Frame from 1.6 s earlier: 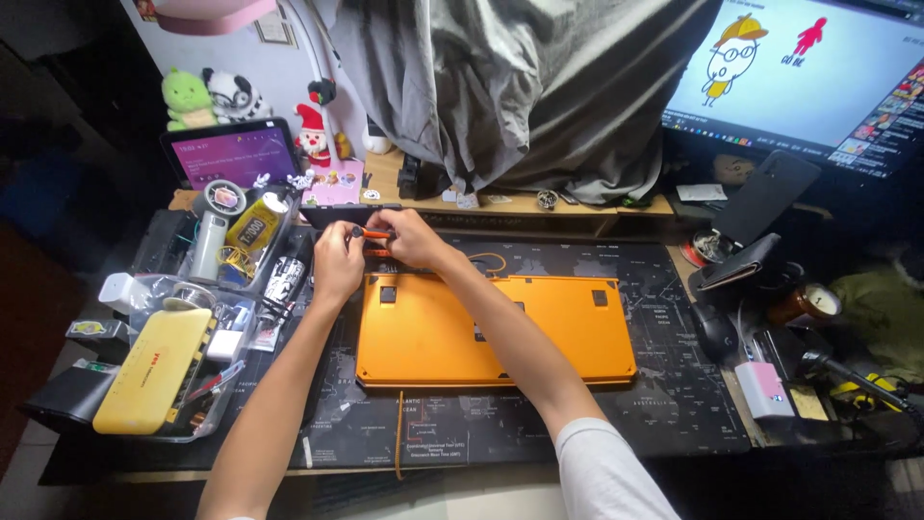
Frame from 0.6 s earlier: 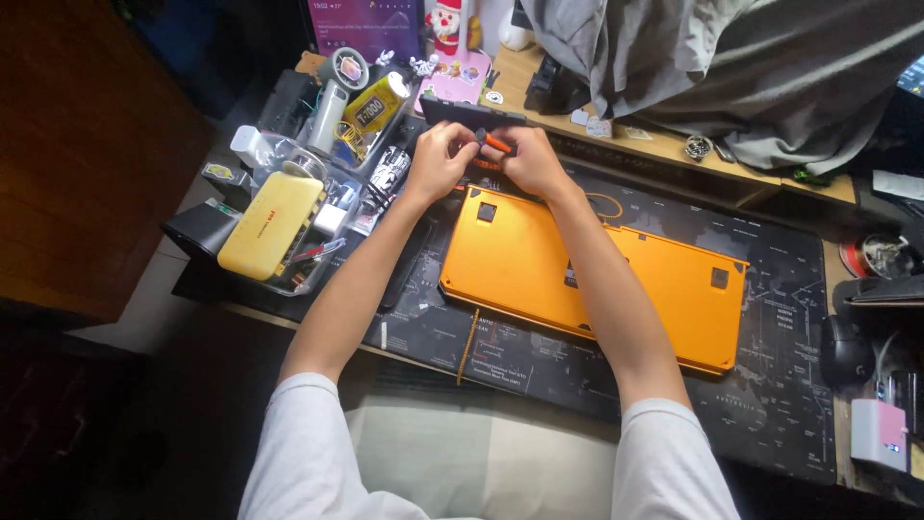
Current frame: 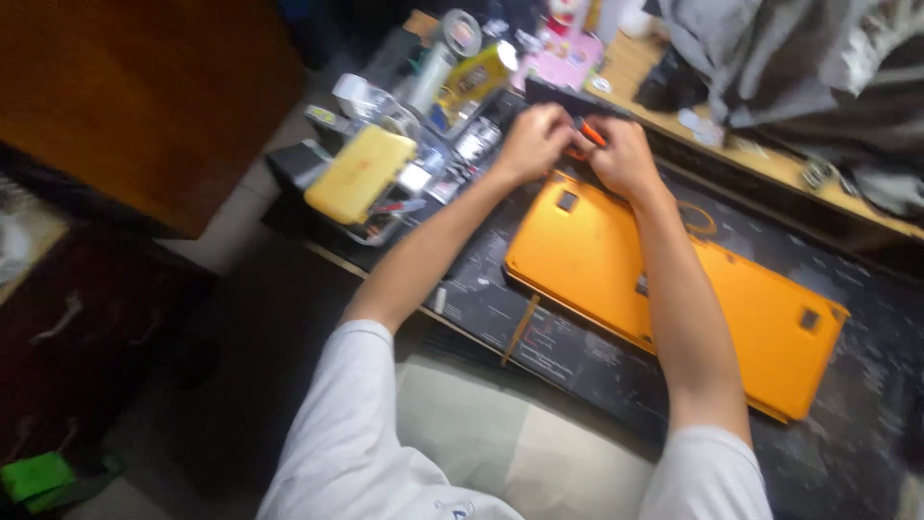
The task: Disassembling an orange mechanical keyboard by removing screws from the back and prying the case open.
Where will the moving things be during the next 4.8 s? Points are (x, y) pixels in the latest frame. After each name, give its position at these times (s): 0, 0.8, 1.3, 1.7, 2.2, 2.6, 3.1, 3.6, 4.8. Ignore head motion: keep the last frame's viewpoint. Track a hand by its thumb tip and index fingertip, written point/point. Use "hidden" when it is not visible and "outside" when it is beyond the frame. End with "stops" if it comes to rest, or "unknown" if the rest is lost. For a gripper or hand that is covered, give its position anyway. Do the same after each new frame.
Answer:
orange and black precision screwdriver: (592, 134) (585, 143) (588, 144) (587, 137) (584, 136) (584, 133) (577, 143) (576, 148) (605, 126)
black tool case with cat stickers: (573, 123) (573, 123) (573, 123) (573, 123) (573, 123) (573, 123) (569, 128) (572, 126) (601, 139)
left hand: (569, 133)/(567, 132) (559, 130)/(560, 132) (544, 108)/(539, 116) (547, 108)/(547, 115) (553, 117)/(553, 118) (549, 116)/(551, 116) (544, 115)/(542, 114) (548, 105)/(541, 106) (575, 119)/(565, 125)
right hand: (568, 137)/(580, 147) (573, 146)/(575, 145) (572, 146)/(575, 146) (585, 145)/(584, 130) (593, 153)/(589, 147) (592, 152)/(590, 141) (585, 153)/(584, 139) (594, 160)/(596, 153) (586, 149)/(595, 140)

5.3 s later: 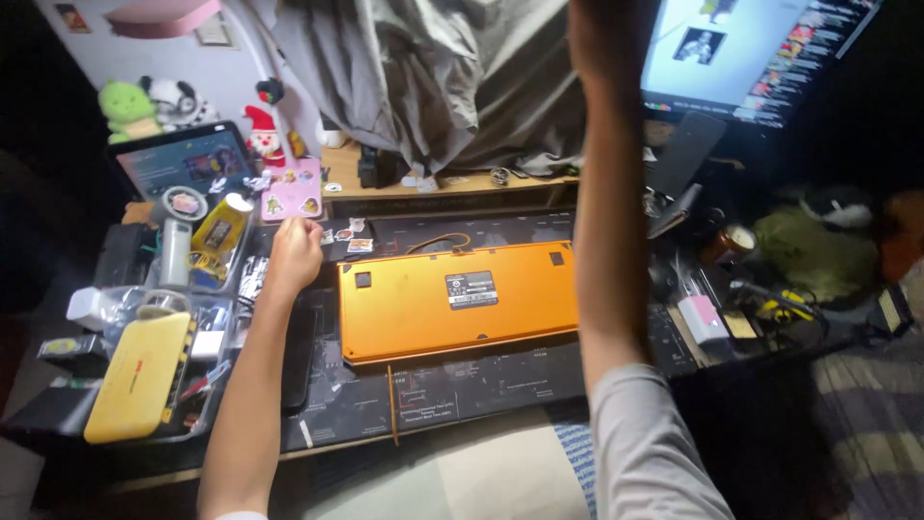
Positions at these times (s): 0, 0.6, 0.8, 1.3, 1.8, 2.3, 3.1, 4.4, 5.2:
orange and black precision screwdriver: (372, 238) (404, 252) (403, 270) (386, 258) (497, 231) (528, 220) (512, 267) (490, 270) (477, 242)
left hand: (318, 234)/(315, 235) (337, 230)/(334, 229) (334, 233)/(331, 232) (311, 234)/(315, 230) (325, 180)/(324, 181) (333, 174)/(336, 173) (446, 269)/(450, 255) (444, 274)/(439, 263) (342, 274)/(344, 271)
right hand: (541, 9)/outside (404, 253)/(401, 246) (394, 264)/(410, 268) (368, 251)/(386, 252) (472, 217)/(465, 222) (506, 208)/(500, 214) (473, 265)/(469, 259) (469, 269)/(464, 264) (481, 244)/(471, 235)

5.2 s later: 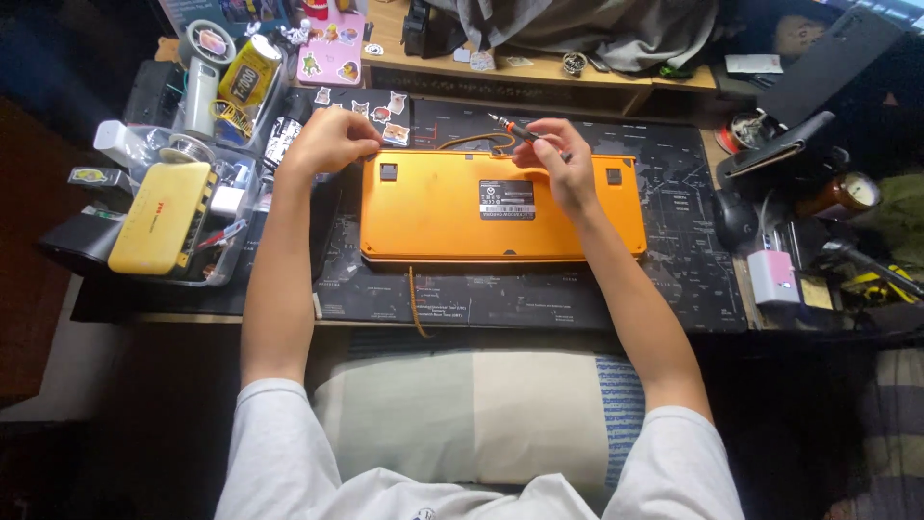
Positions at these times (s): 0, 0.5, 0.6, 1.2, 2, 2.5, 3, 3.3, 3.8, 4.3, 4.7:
orange and black precision screwdriver: (531, 137) (511, 164) (469, 162) (442, 145) (435, 149) (435, 150) (435, 145) (440, 148) (428, 165) (408, 179) (392, 176)
left hand: (378, 151)/(381, 148) (381, 164)/(391, 160) (382, 171)/(394, 160) (383, 176)/(389, 161) (381, 168)/(387, 159) (381, 167)/(388, 157) (380, 168)/(387, 157) (380, 167)/(387, 157) (377, 167)/(386, 158) stops
right hand: (535, 139)/(526, 128) (491, 169)/(487, 157) (468, 174)/(460, 158) (434, 153)/(426, 144) (433, 152)/(424, 146) (434, 146)/(428, 149) (431, 140)/(423, 144) (435, 148)/(429, 144) (427, 169)/(416, 164) (414, 186)/(407, 181) (395, 184)/(402, 185)

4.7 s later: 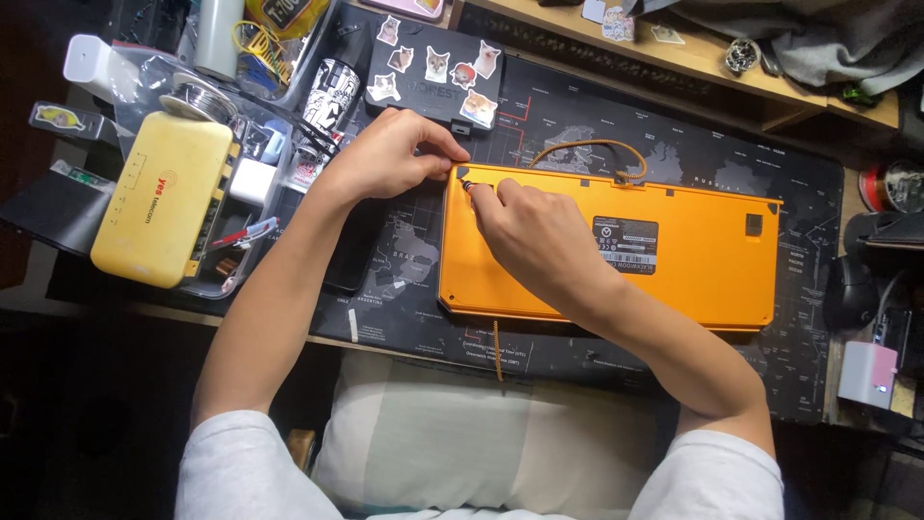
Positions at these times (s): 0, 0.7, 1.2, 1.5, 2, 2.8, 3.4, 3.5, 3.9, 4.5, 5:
orange and black precision screwdriver: (478, 194) (468, 209) (467, 214) (466, 217) (466, 216) (459, 213) (459, 200) (459, 200) (459, 200) (468, 215) (476, 227)
right hand: (482, 208)/(488, 206) (479, 239)/(467, 218) (476, 174)/(463, 164) (468, 236)/(462, 218) (470, 247)/(465, 220) (454, 246)/(452, 221) (451, 254)/(457, 208) (447, 254)/(457, 207) (453, 252)/(459, 198) (465, 254)/(464, 207) (482, 248)/(468, 217)

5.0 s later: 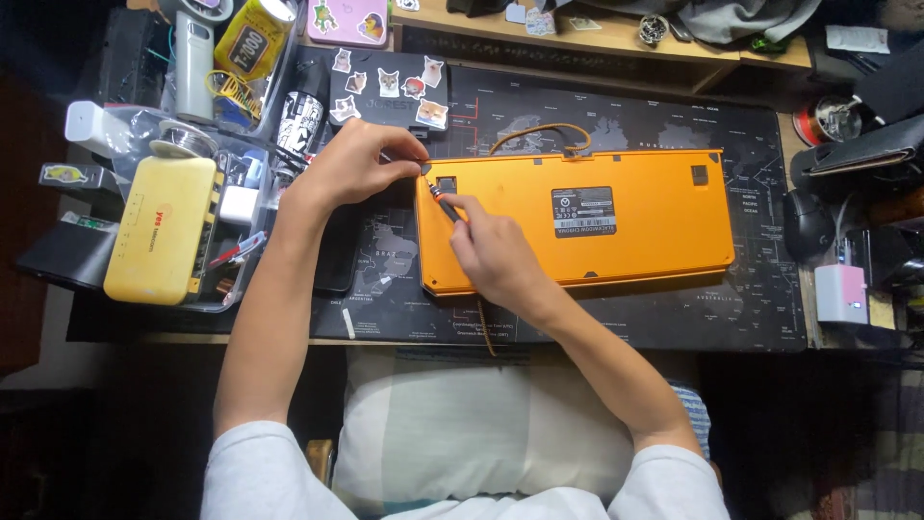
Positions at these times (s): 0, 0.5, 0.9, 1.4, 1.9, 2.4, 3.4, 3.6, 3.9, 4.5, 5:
orange and black precision screwdriver: (449, 211) (449, 184) (440, 185) (438, 190) (438, 200) (448, 205) (546, 117) (571, 113) (634, 108) (644, 122) (640, 120)
left hand: (421, 172)/(426, 157) (420, 169)/(426, 156) (421, 168)/(427, 160) (419, 165)/(427, 158) (420, 170)/(430, 157) (427, 162)/(425, 159) (422, 134)/(425, 140) (433, 142)/(432, 143) (465, 131)/(464, 128) (434, 58)/(431, 60) (448, 72)/(447, 90)
right hand: (458, 229)/(441, 204) (460, 182)/(468, 190) (457, 204)/(446, 183) (464, 234)/(442, 187) (444, 236)/(440, 190) (452, 233)/(452, 190) (543, 126)/(533, 90) (567, 119)/(560, 85) (628, 117)/(624, 87) (636, 130)/(636, 102) (635, 131)/(634, 102)

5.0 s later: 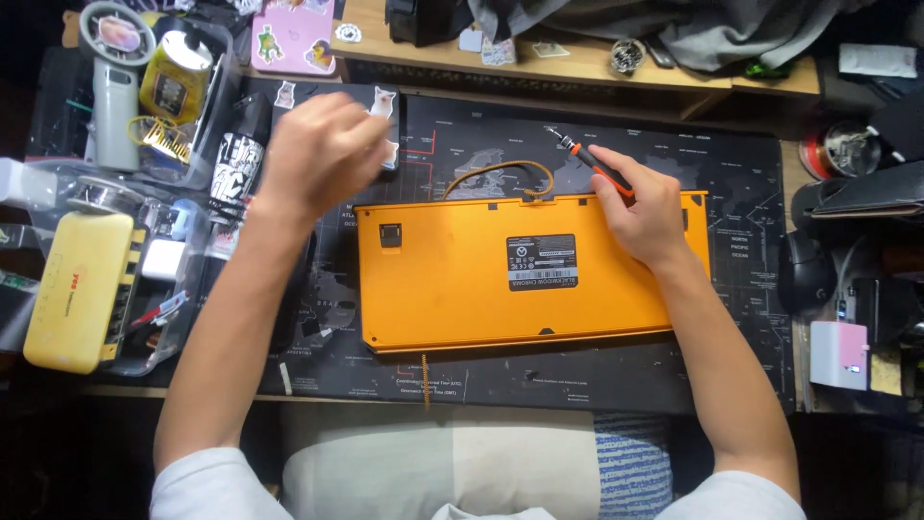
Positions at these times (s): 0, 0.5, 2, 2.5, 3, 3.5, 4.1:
orange and black precision screwdriver: (599, 168) (612, 164) (625, 151) (617, 159) stops
left hand: (379, 120)/(381, 139) (503, 61)/(496, 75) (413, 78)/(432, 73) (434, 55)/(441, 66) (450, 65)/(461, 62) (457, 56)/(457, 64) outside
right hand: (594, 179)/(593, 148) (609, 174)/(604, 145) (626, 161)/(619, 139) (620, 167)/(615, 147) stops

